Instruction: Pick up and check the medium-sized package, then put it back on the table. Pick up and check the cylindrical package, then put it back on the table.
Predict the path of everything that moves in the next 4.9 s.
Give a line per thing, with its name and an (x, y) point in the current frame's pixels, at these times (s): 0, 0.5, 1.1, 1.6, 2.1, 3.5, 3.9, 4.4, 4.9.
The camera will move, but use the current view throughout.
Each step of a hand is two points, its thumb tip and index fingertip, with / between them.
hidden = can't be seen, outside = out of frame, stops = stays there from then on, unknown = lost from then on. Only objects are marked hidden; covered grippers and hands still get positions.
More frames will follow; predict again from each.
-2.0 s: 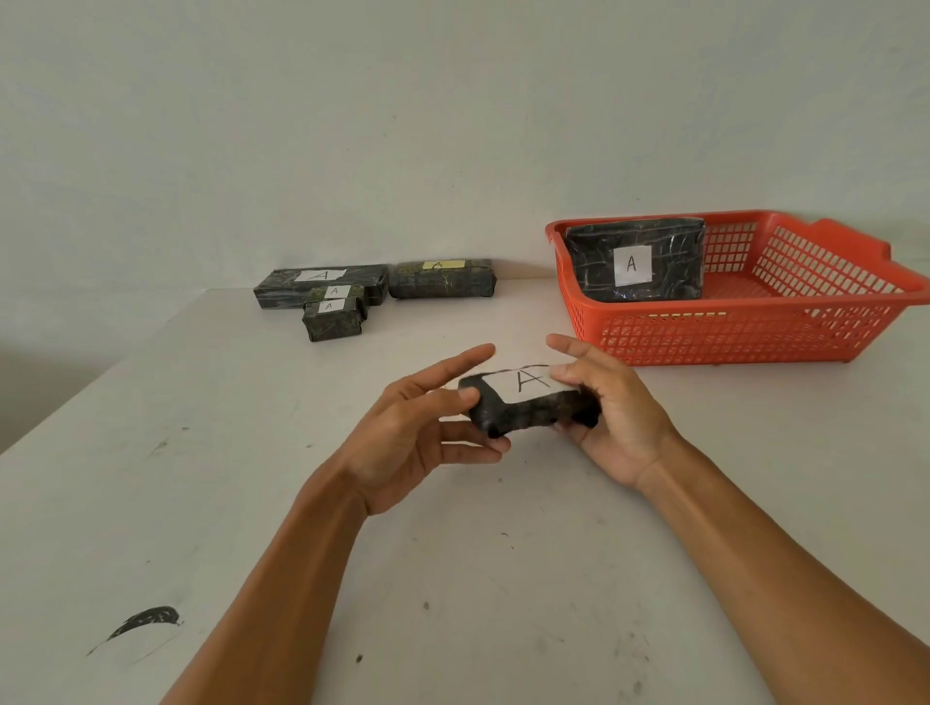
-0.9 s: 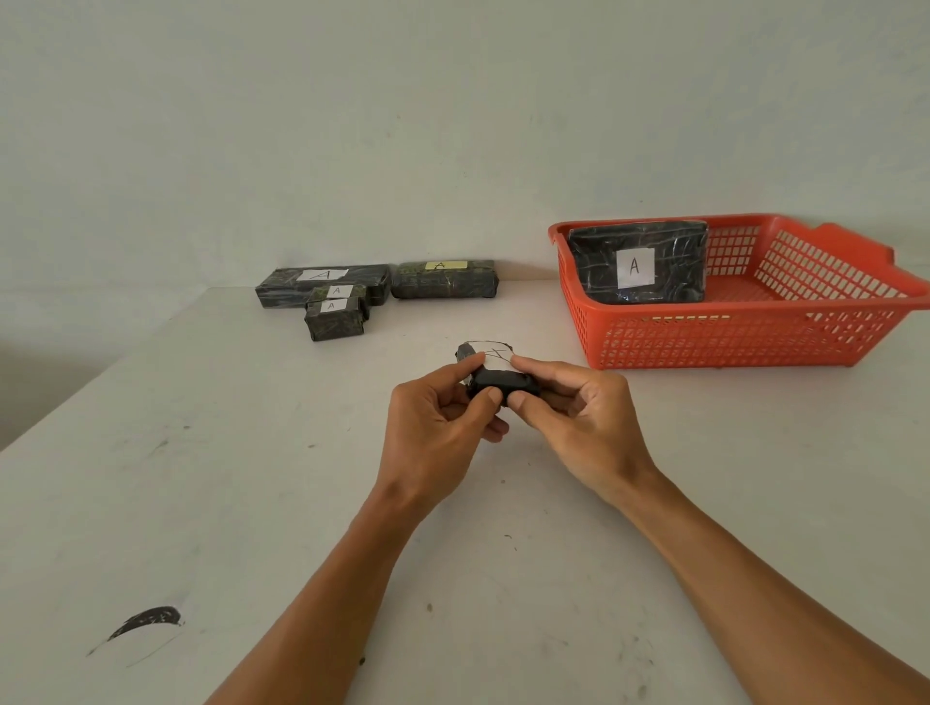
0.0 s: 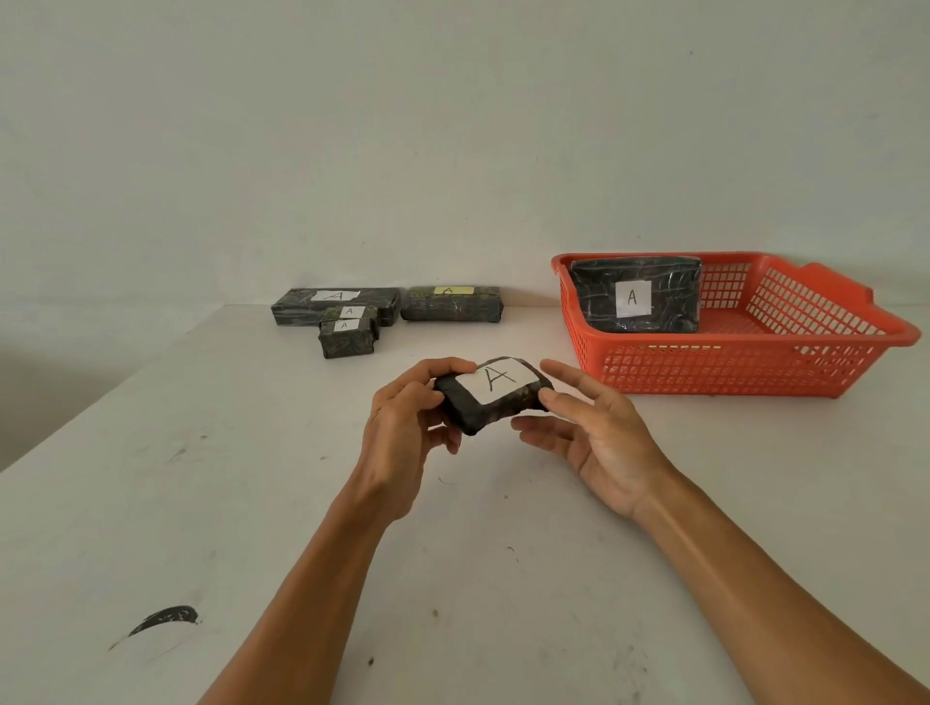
medium black package with white label: (493, 392) (493, 407) (437, 402) (427, 345) (442, 328) stops
cylindrical dark package with yellow label: (452, 302) (452, 302) (452, 302) (452, 302) (452, 302) (438, 249) (464, 347) (478, 416) (483, 427)
left hand: (431, 402)/(475, 377) (439, 389)/(462, 377) (422, 428)/(428, 368) (393, 354)/(405, 332) (404, 334)/(424, 318) (374, 231)/(379, 243) (388, 335)/(408, 337) (430, 384)/(433, 384) (463, 411)/(431, 388)
right hand: (538, 394)/(537, 364) (520, 405)/(530, 381) (440, 434)/(458, 384) (432, 361)/(448, 323) (442, 343)/(458, 315) (482, 250)/(495, 235) (513, 315)/(509, 313) (522, 382)/(522, 376) (498, 408)/(519, 386)

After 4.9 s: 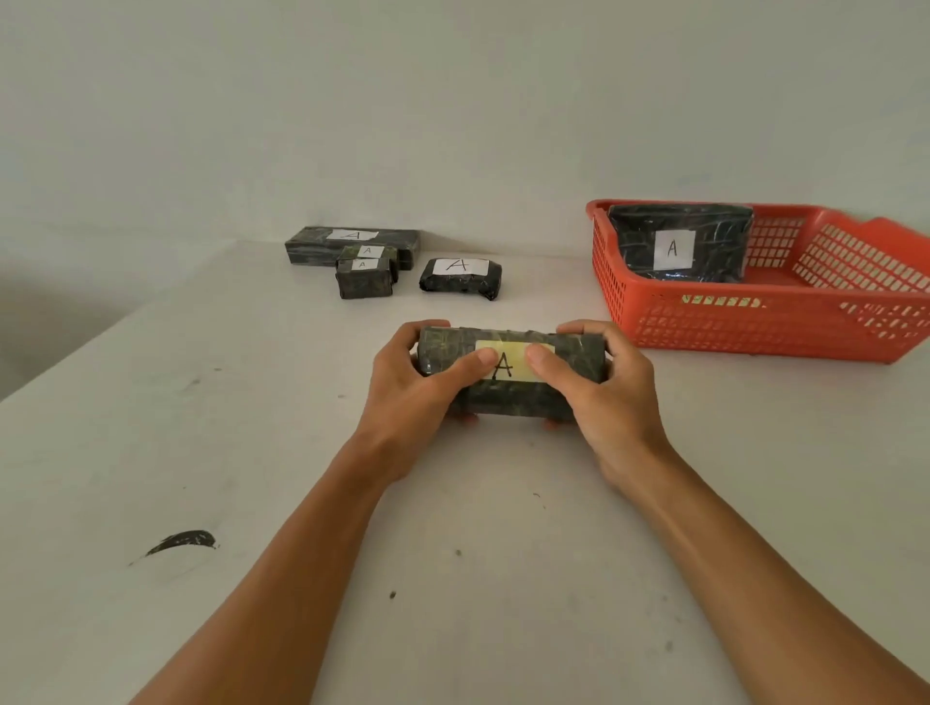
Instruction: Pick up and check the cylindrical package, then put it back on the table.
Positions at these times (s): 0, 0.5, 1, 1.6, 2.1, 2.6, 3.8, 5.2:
cylindrical dark package with yellow label: (511, 371) (514, 368) (508, 361) (510, 362) (498, 355) (510, 351) (511, 351) (503, 365)
left hand: (492, 352)/(456, 328) (481, 367)/(456, 328) (474, 361)/(449, 326) (461, 371)/(467, 340) (450, 345)/(433, 321) (464, 342)/(460, 339) (452, 331)/(462, 349) (488, 346)/(439, 362)
right hand: (529, 351)/(552, 329) (541, 357)/(557, 325) (557, 352)/(559, 314) (541, 371)/(564, 307) (561, 352)/(555, 334) (556, 345)/(562, 334) (573, 338)/(560, 339) (540, 347)/(550, 351)

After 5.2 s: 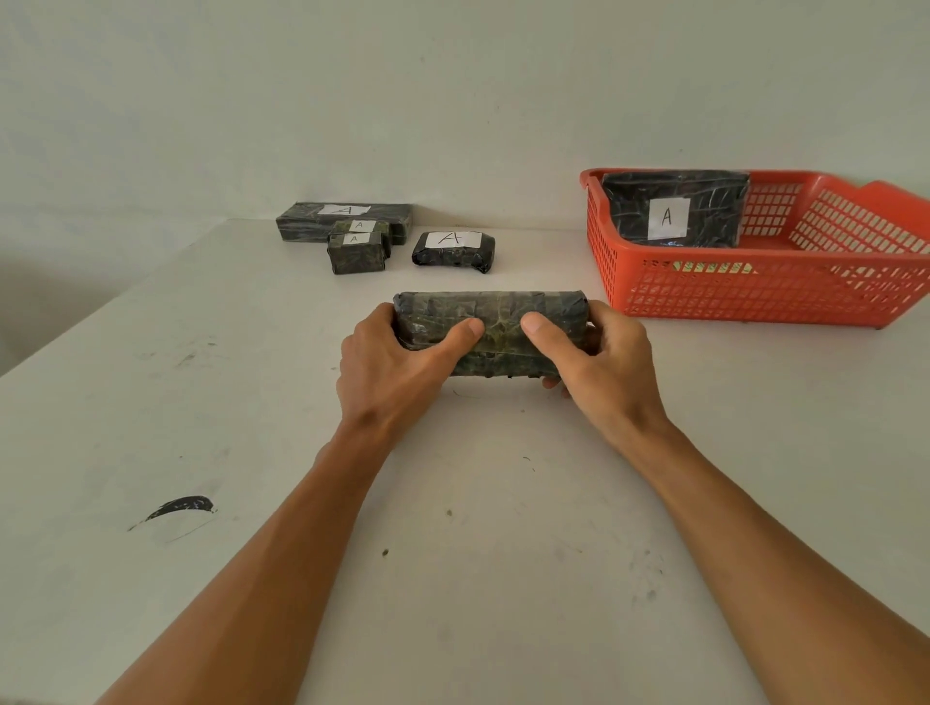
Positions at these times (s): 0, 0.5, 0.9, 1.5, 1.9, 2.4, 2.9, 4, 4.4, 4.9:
cylindrical dark package with yellow label: (493, 333) (502, 333) (500, 328) (502, 325) (499, 317) (501, 323) (499, 325) (496, 298) (482, 308) (500, 303)
left hand: (477, 314)/(430, 332) (477, 328)/(444, 328) (458, 329)/(454, 328) (441, 329)/(433, 298) (451, 327)/(425, 289) (459, 325)/(448, 323) (462, 323)/(444, 329) (462, 317)/(396, 269) (457, 312)/(434, 280) (508, 326)/(468, 264)
right hand: (530, 314)/(540, 319) (530, 315)/(547, 321) (538, 330)/(546, 321) (556, 324)/(553, 300) (548, 311)/(547, 297) (532, 324)/(540, 309) (525, 334)/(541, 315) (531, 320)/(572, 273) (519, 316)/(527, 287) (532, 314)/(523, 276)

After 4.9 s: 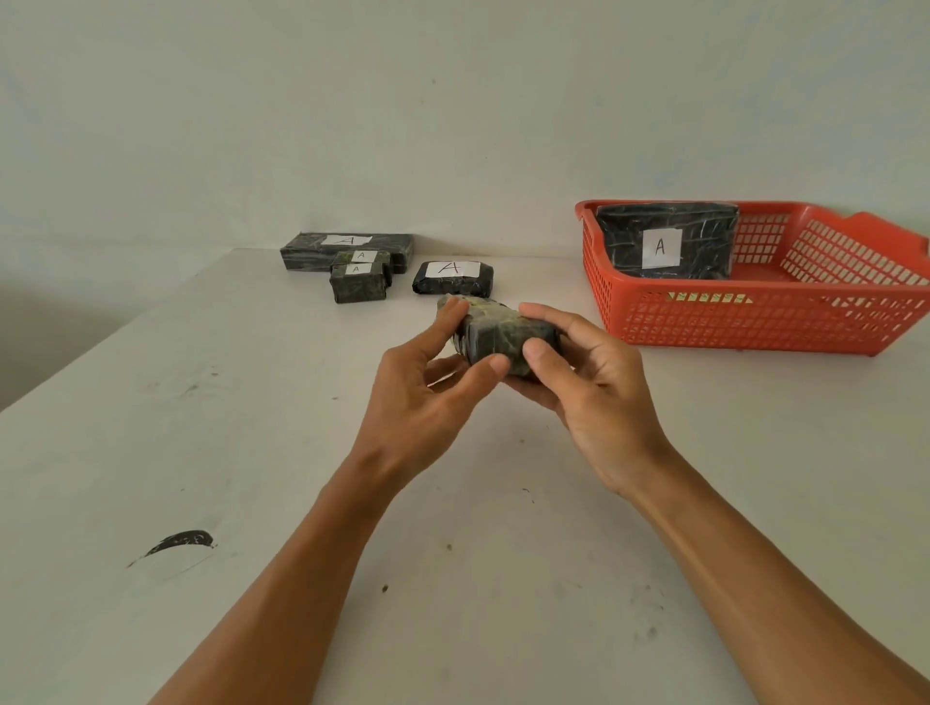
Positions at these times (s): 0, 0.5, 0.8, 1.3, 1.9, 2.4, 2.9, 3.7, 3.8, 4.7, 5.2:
cylindrical dark package with yellow label: (498, 336) (496, 349) (499, 344) (502, 336) (467, 341) (516, 342) (509, 348) (517, 333) (535, 320) (508, 300) (468, 265)
left hand: (505, 359)/(467, 297) (480, 362)/(460, 316) (498, 367)/(463, 310) (436, 321)/(381, 292) (464, 344)/(416, 304) (518, 377)/(508, 323) (488, 362)/(484, 314) (509, 349)/(485, 294) (504, 339)/(478, 283) (498, 334)/(471, 345) (422, 284)/(435, 226)
right hand: (529, 346)/(520, 309) (532, 357)/(512, 318) (522, 355)/(514, 317) (575, 333)/(547, 309) (582, 323)/(572, 315) (520, 367)/(528, 318) (526, 373)/(524, 323) (510, 381)/(531, 313) (522, 350)/(544, 310) (500, 257)/(517, 265) (436, 227)/(450, 239)

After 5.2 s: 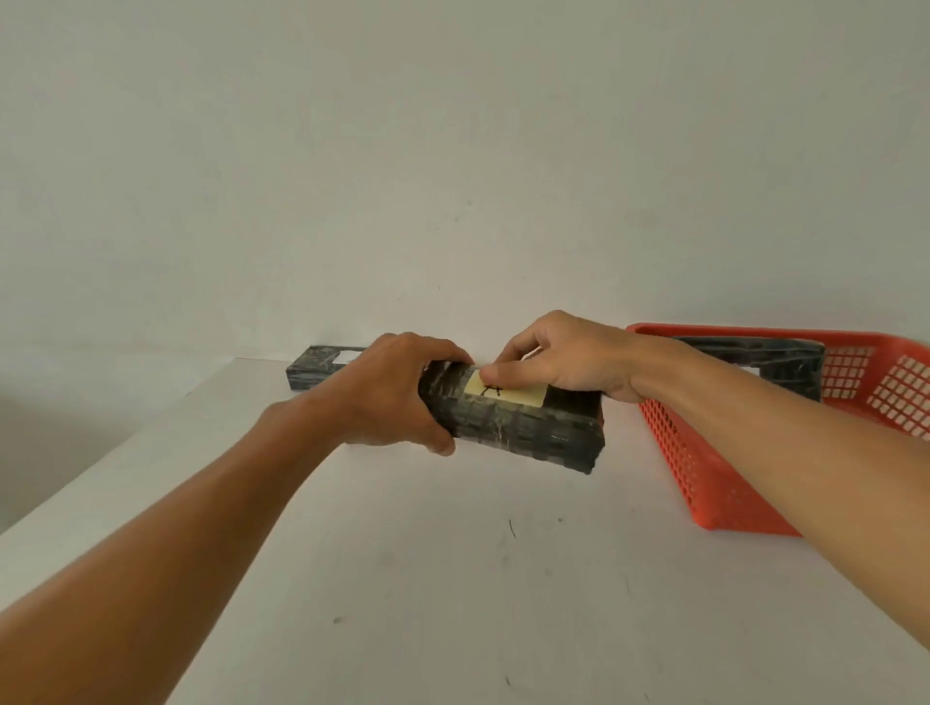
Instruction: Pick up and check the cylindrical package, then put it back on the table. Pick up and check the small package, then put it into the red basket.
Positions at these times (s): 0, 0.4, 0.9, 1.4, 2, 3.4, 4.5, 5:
cylindrical dark package with yellow label: (511, 414) (498, 352) (514, 377) (505, 374) (515, 378) stops
small dark box package with white label: (377, 420) (377, 420) (377, 420) (377, 420) (378, 409) (647, 636) (641, 628) (645, 627)
left hand: (458, 446)/(474, 369) (468, 384)/(464, 321) (454, 371)/(476, 353) (421, 344)/(441, 321) (403, 413)/(356, 413) (624, 645)/(618, 600) (622, 636)/(586, 567) (613, 641)/(607, 588)
right hand: (478, 379)/(492, 387) (522, 383)/(507, 332) (539, 394)/(539, 364) (519, 375)/(500, 343) (467, 450)/(460, 431) (673, 641)/(667, 586) (683, 632)/(673, 578) (674, 631)/(665, 602)

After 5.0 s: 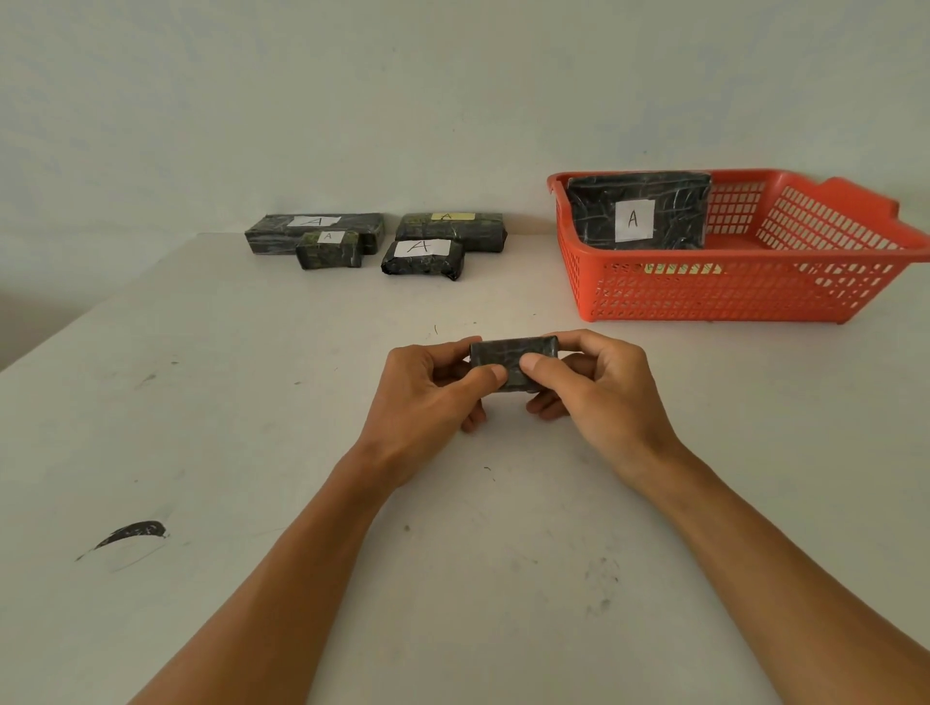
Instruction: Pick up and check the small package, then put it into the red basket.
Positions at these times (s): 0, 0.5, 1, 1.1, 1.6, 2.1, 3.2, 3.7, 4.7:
left hand: (487, 367)/(490, 342) (487, 366)/(501, 348) (487, 367)/(505, 366) (483, 358)/(497, 364) (494, 354)/(488, 337) (487, 359)/(493, 352) (489, 345)/(499, 336) (487, 357)/(490, 341) (492, 376)/(492, 351)
right hand: (528, 356)/(529, 346) (531, 357)/(533, 352) (531, 363)/(529, 360) (526, 354)/(527, 342) (528, 356)/(520, 345) (536, 357)/(523, 363) (527, 360)/(523, 332) (538, 358)/(525, 336) (552, 347)/(533, 326)

